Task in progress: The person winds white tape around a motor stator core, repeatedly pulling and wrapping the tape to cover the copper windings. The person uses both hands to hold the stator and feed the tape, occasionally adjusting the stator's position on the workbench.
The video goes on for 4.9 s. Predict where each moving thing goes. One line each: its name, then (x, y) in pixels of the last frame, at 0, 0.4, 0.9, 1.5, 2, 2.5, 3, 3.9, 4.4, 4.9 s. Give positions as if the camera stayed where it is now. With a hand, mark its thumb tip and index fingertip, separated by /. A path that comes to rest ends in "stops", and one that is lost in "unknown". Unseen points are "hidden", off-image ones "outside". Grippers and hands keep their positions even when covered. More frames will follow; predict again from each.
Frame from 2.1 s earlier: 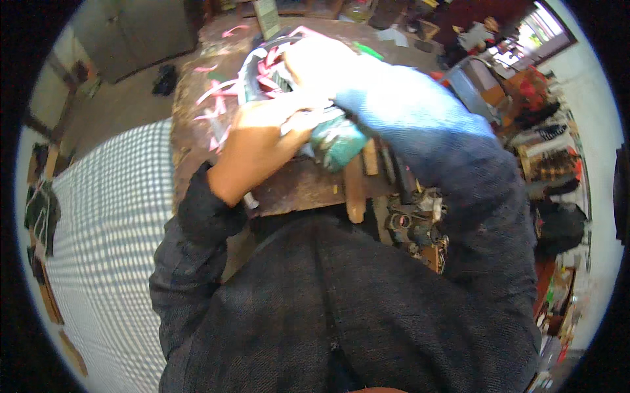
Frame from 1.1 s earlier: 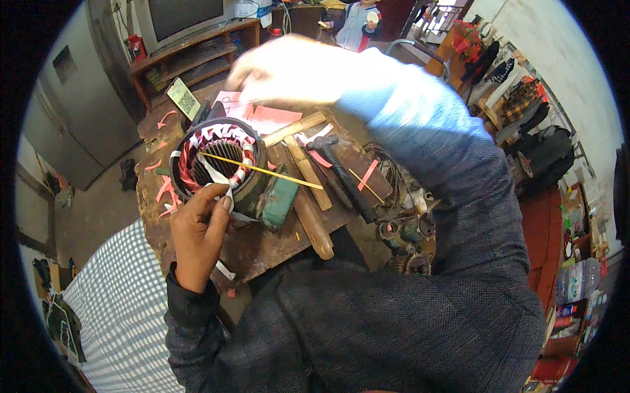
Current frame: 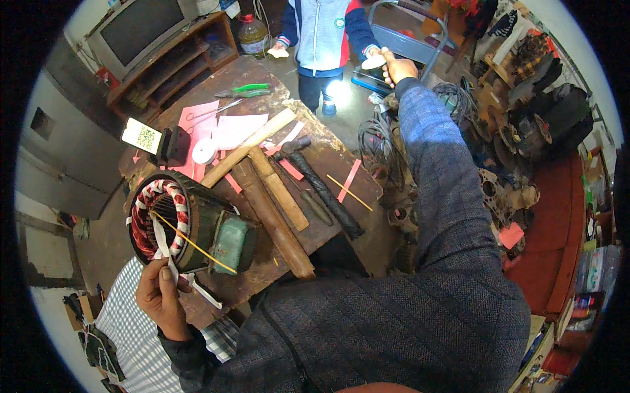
white cloth tape: (165, 252) (163, 248) (169, 250) (173, 241) (172, 254) (200, 266) stops
long thin bamboo stick: (195, 246) (195, 246) (195, 246) (195, 246) (195, 246) (195, 246) (195, 246) (217, 207) (181, 195) hidden
round pale flatbread: (374, 62) (373, 77) (343, 60) outside outside outside (142, 338) (172, 347) (186, 350) (186, 350)
left hand: (162, 268)/(165, 259) (161, 268)/(164, 260) (165, 267)/(167, 260) (168, 263)/(170, 256) (164, 287)/(144, 271) (225, 390)/(183, 375) (150, 342)/(145, 344) (167, 317)/(156, 318) (177, 288)/(160, 287) (176, 289)/(161, 287)
right hand: (383, 52)/(385, 69) (377, 75)/(378, 84) (361, 84)/(358, 83) (390, 351)/outside outside (250, 383)/(204, 377) (189, 291)/(147, 270) (168, 216)/(166, 197) (187, 195)/(169, 186) (174, 218)/(158, 208)

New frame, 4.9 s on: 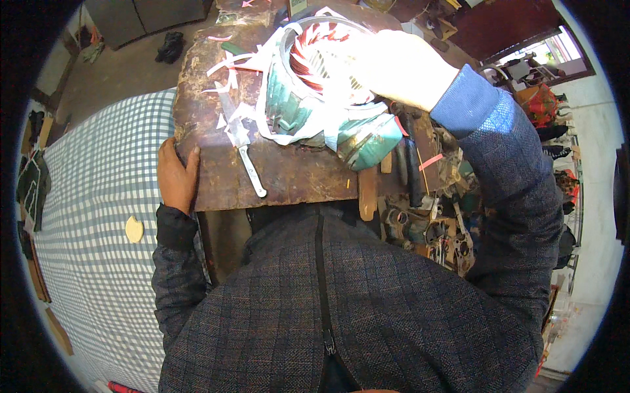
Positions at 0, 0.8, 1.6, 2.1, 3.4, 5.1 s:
green motor stator with copper windings: (325, 83) (325, 83) (328, 86) (316, 70) (318, 79) (349, 88)
white cloth tape: (283, 139) (283, 139) (302, 144) (296, 145) (408, 98) (367, 104)
long thin bamboo stick: hidden hidden outside outside hidden (464, 112)
left hand: (194, 149)/(173, 137) (194, 149)/(172, 138) (273, 59)/(278, 51) (269, 48)/(270, 42) (437, 171)/(437, 139) outside
right hand: (352, 73)/(336, 50) (321, 56)/(317, 46) outside (348, 14)/(336, 7) (361, 58)/(357, 58) (417, 134)/(395, 129)

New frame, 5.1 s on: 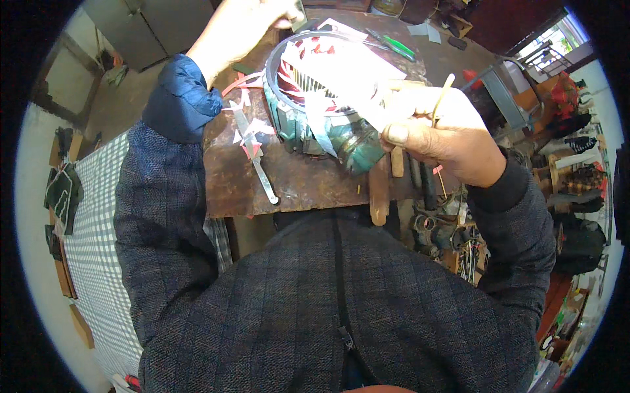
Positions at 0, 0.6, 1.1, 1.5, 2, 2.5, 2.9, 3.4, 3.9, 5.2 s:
white cloth tape: (366, 110) (369, 113) (301, 104) (227, 102) (285, 45) (296, 28) (298, 23) (284, 40) (239, 87) (385, 219)
long thin bamboo stick: (440, 102) (432, 116) (295, 19) (301, 18) (302, 22) outside outside (298, 5) (321, 0) (396, 122)
right hand: (388, 131)/(376, 130) (386, 144)/(370, 129) (303, 61)/(298, 65) (314, 56)/(306, 58) (314, 57)/(299, 43) (315, 46)/(317, 43) (301, 13)/(304, 17) (305, 40)/(305, 48) (319, 38)/(308, 43) (376, 137)/(371, 105)

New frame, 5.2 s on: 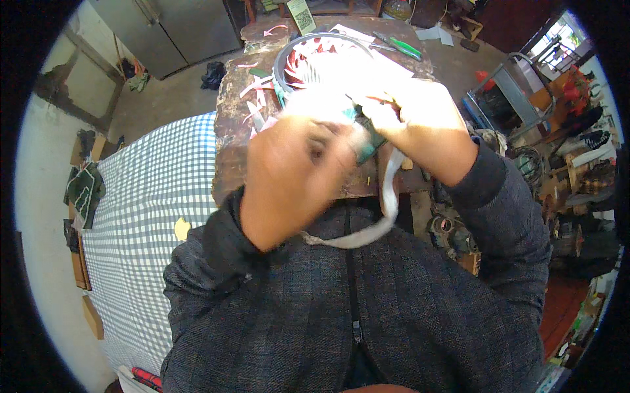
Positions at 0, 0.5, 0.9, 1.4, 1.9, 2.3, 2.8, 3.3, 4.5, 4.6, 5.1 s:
green motor stator with copper windings: (325, 77) (325, 77) (325, 77) (325, 77) (323, 79) (332, 89) (328, 101) (322, 102) (327, 89) stops
white cloth tape: (388, 201) (239, 122) (346, 160) (286, 138) (254, 47) (221, 55) (299, 79) (285, 80) (380, 187) (361, 142) (318, 189)
long thin bamboo stick: (386, 101) (315, 109) (322, 124) (331, 144) (83, 109) (235, 22) (296, 12) (290, 11) (400, 136) (417, 138) (412, 226)
left hand: (339, 138)/(334, 116) (197, 44)/(213, 38) (350, 199)/(350, 191) (272, 112)/(264, 79) (281, 44)/(279, 37) (260, 30)/(271, 36) (255, 35)/(251, 50) (254, 26)/(250, 48) (445, 267)/(453, 250) (442, 259)/(458, 242) (286, 91)/(309, 86)
right hand: (369, 116)/(362, 88) (329, 135)/(320, 111) (325, 111)/(315, 116) (308, 159)/(302, 145) (138, 127)/(169, 120) (260, 15)/(278, 19) (307, 29)/(316, 32) (301, 18)/(307, 29) (382, 145)/(376, 161) (396, 153)/(390, 164) (409, 244)/(400, 233)

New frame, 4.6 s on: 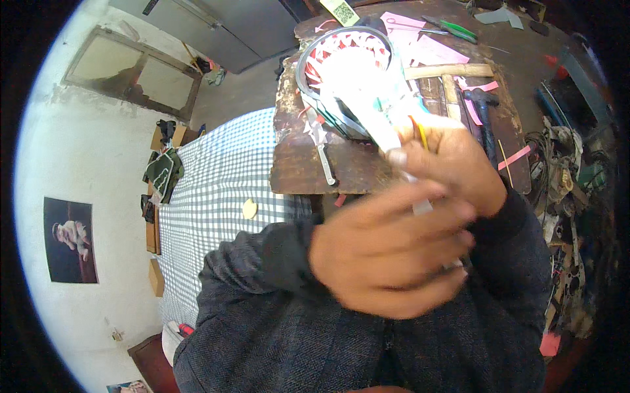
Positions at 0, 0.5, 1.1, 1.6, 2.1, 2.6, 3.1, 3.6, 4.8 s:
white cloth tape: (386, 138) (341, 181) (257, 175) (251, 168) (269, 166) (292, 154) (328, 144) (342, 132) (325, 116)
long thin bamboo stick: (421, 134) (412, 235) (431, 212) (436, 160) (352, 172) (297, 194) (354, 122) (488, 126) (495, 51)
left hand: (429, 281)/(446, 267) (265, 104)/(292, 94) (145, 142)/(153, 116) (176, 146)/(182, 134) (213, 149)/(221, 145) (277, 172)/(259, 132) (320, 151)/(329, 154) (324, 145)/(335, 140) (319, 138)/(321, 130)
right hand: (390, 151)/(392, 163) (401, 254)/(397, 240) (405, 230)/(414, 218) (405, 187)/(407, 176) (347, 180)/(337, 165) (323, 195)/(302, 180) (352, 149)/(336, 126) (402, 146)/(400, 131) (348, 59)/(328, 46)

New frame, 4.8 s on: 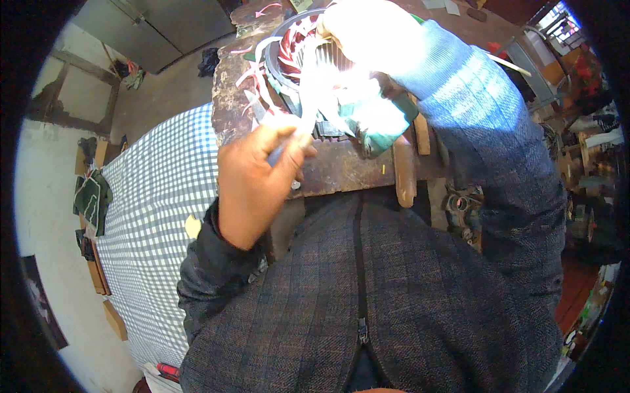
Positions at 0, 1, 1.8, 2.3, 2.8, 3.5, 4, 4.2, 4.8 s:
white cloth tape: (309, 113) (326, 113) (334, 119) (328, 106) (337, 96) (300, 131) (281, 117) (258, 130) (332, 91)
long thin bamboo stick: (497, 60) hidden (479, 51) (492, 59) (503, 66) (470, 71) (286, 4) (283, 20) (276, 27)
left hand: (302, 142)/(302, 131) (328, 138)/(327, 125) (344, 136)/(342, 127) (341, 120)/(338, 106) (355, 129)/(351, 124) (275, 103)/(255, 69) (263, 65)/(272, 64) (254, 70)/(264, 69) (359, 145)/(354, 124)
right hand: (329, 45)/(305, 27) (312, 54)/(298, 36) (318, 58)/(305, 42) (303, 51)/(296, 35) (324, 47)/(314, 29) (300, 48)/(304, 30) outside (293, 0)/outside (291, 26)/(292, 23)

